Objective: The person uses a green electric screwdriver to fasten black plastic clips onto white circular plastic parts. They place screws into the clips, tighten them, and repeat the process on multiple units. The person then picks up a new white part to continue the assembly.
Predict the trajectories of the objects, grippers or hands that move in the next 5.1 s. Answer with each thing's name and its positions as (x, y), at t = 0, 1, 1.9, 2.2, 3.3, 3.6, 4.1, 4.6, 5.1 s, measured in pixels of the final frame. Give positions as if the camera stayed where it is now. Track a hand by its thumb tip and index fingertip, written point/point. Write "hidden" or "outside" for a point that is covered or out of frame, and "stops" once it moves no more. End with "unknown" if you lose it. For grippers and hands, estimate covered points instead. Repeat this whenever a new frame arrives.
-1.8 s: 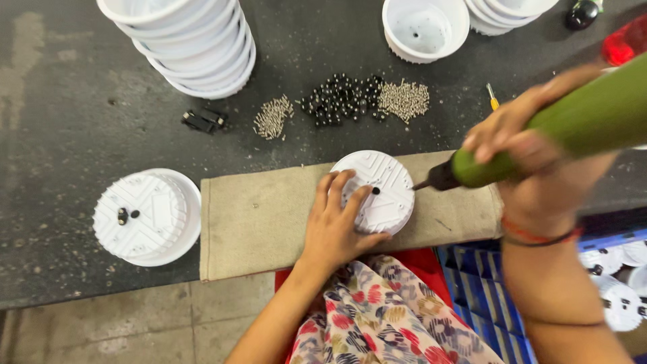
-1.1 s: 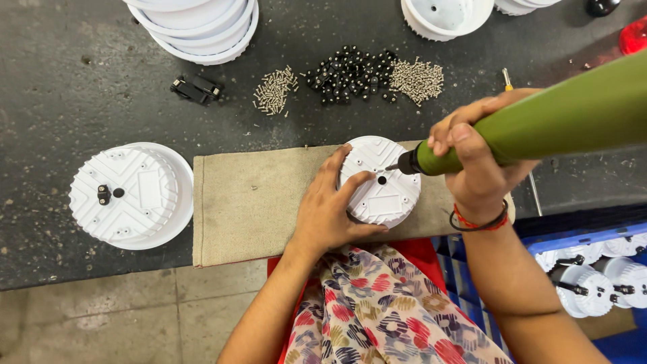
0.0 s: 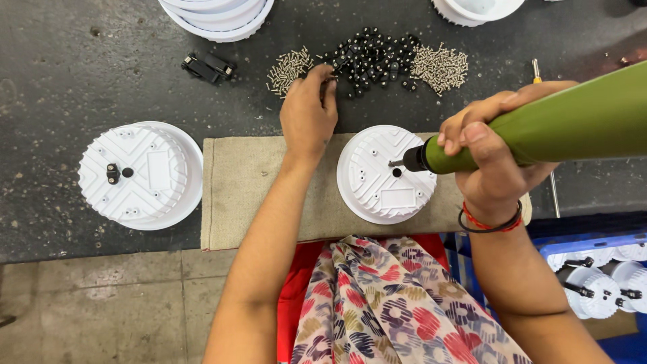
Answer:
green electric screwdriver: (541, 126) (553, 134) (553, 127) (550, 125) (545, 120) (539, 123) (535, 121) (562, 110) (599, 131)
white round plastic housing: (387, 174) (387, 174) (387, 174) (387, 174) (391, 171) (392, 171) (393, 171) (370, 169) (374, 175)
small black two-screw clamp: (332, 75) (396, 157) (404, 164) (402, 164) (390, 166) stops
left hand: (331, 84)/(328, 71) (390, 155)/(391, 144) (379, 168)/(391, 162) (381, 167)/(385, 165) (374, 157)/(380, 135) (373, 157)/(381, 134) (375, 154)/(376, 130) (361, 156)/(358, 124) (391, 208)/(360, 142)
right hand: (479, 122)/(513, 104) (540, 117)/(581, 93) (507, 113)/(542, 98) (503, 111)/(537, 98) (508, 105)/(535, 92) (506, 104)/(536, 87) (479, 111)/(518, 86) (601, 102)/(586, 58) outside

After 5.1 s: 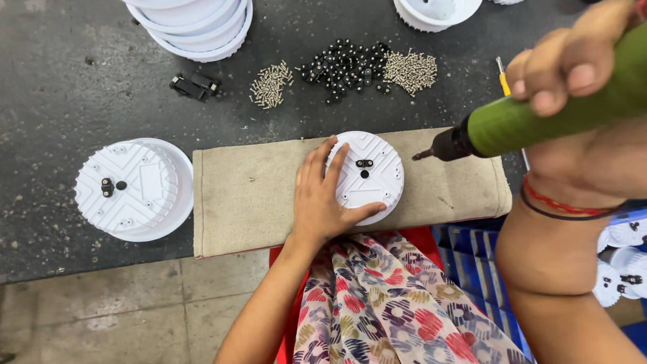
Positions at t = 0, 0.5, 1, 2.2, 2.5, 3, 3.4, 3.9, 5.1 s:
green electric screwdriver: (551, 111) (537, 106) (509, 101) (500, 102) (497, 97) (504, 101) (494, 102) (493, 104) (532, 98)
white round plastic housing: (361, 177) (364, 170) (367, 167) (368, 167) (368, 166) (368, 166) (368, 166) (368, 166) (341, 154)
left hand: (381, 208)/(344, 146) (384, 197)/(345, 140) (387, 202)/(347, 137) (391, 202)/(351, 138) (389, 202)/(350, 137) (391, 200)/(351, 137) (392, 200)/(352, 136) (392, 200)/(352, 136) (349, 199)/(347, 129)
right hand: outside/(589, 42) outside/(557, 61) (478, 99)/(481, 81) (484, 99)/(487, 80) (481, 98)/(478, 74) (629, 113)/(512, 86) (619, 138)/(489, 88) (588, 122)/(472, 93) (570, 93)/(545, 67)

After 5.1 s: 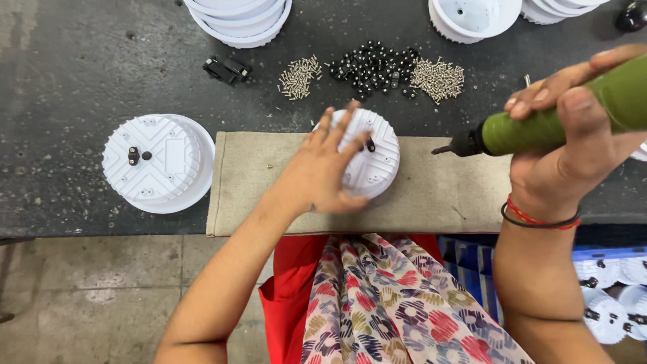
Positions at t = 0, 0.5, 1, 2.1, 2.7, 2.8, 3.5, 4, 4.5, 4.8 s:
green electric screwdriver: (561, 116) (533, 142) (524, 141) (527, 136) (522, 134) (520, 129) (508, 105) (509, 108) (505, 111) (497, 102)
large black plastic clip: (219, 71) (219, 71) (219, 71) (334, 148) (372, 175) stops
left hand: (360, 200)/(367, 131) (383, 196)/(362, 128) (364, 166)/(349, 115) (339, 153)/(347, 134) (377, 190)/(368, 162) (378, 190)/(369, 164) (384, 188)/(375, 164) stops
right hand: (601, 114)/(578, 86) (493, 139)/(508, 118) (462, 144)/(484, 123) (476, 135)/(499, 116) (473, 134)/(496, 112) (467, 130)/(487, 108) (458, 107)/(478, 86) (473, 109)/(493, 84) (457, 119)/(478, 93) (438, 122)/(461, 89)

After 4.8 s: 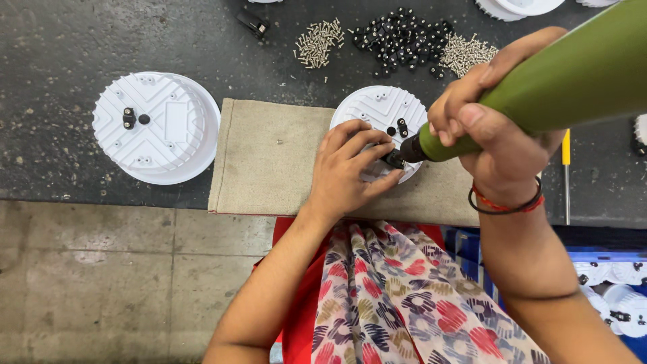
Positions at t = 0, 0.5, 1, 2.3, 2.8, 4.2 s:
green electric screwdriver: (536, 91) (562, 97) (606, 156) hidden (623, 109) (623, 109)
large black plastic clip: (392, 158) (392, 155) (400, 179) (386, 175) (382, 174) (393, 174)
left hand: (396, 171)/(389, 148) (396, 167)/(388, 142) (396, 198)/(394, 168) (389, 184)/(374, 139) (385, 183)/(375, 150) (395, 185)/(385, 154)
right hand: (473, 108)/(506, 72) (567, 93)/(582, 60) (621, 197)/(604, 118) (388, 194)/(382, 207) (379, 203)/(378, 203) (442, 83)/(447, 77)

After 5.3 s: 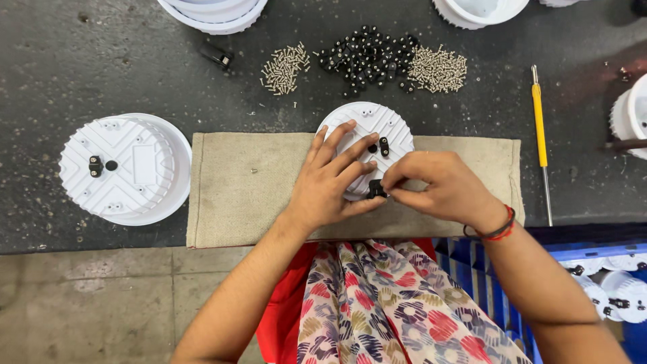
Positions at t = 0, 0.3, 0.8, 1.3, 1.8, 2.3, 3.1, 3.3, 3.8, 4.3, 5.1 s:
small silver screw: hidden hidden hidden hidden hidden (413, 101) (415, 112) (404, 164) (379, 180) stops
right hand: (395, 193)/(390, 184) (394, 183)/(388, 177) (391, 179)/(387, 173) (423, 85)/(422, 77) (427, 100)/(417, 94) (415, 98)/(414, 88) (416, 112)/(417, 106) (408, 161)/(409, 153) (387, 189)/(384, 178) (387, 188)/(382, 178) (394, 195)/(382, 182)

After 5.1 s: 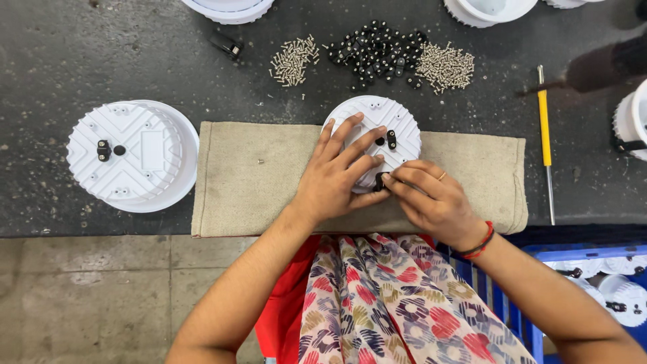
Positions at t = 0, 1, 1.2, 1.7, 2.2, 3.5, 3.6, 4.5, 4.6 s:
green electric screwdriver: (622, 61) hidden hidden hidden (625, 96) (547, 150) (549, 146) (549, 144) (544, 141)
large black plastic clip: (381, 182) (384, 180) (384, 180) (382, 181) (384, 177) (389, 176) stops
right hand: (398, 192)/(386, 177) (390, 176)/(389, 168) (390, 177)/(390, 170) (388, 176)/(386, 167) (641, 52)/outside (453, 147)/(494, 133) (452, 142)/(493, 130) (473, 134)/(514, 119) (473, 137)/(514, 116)

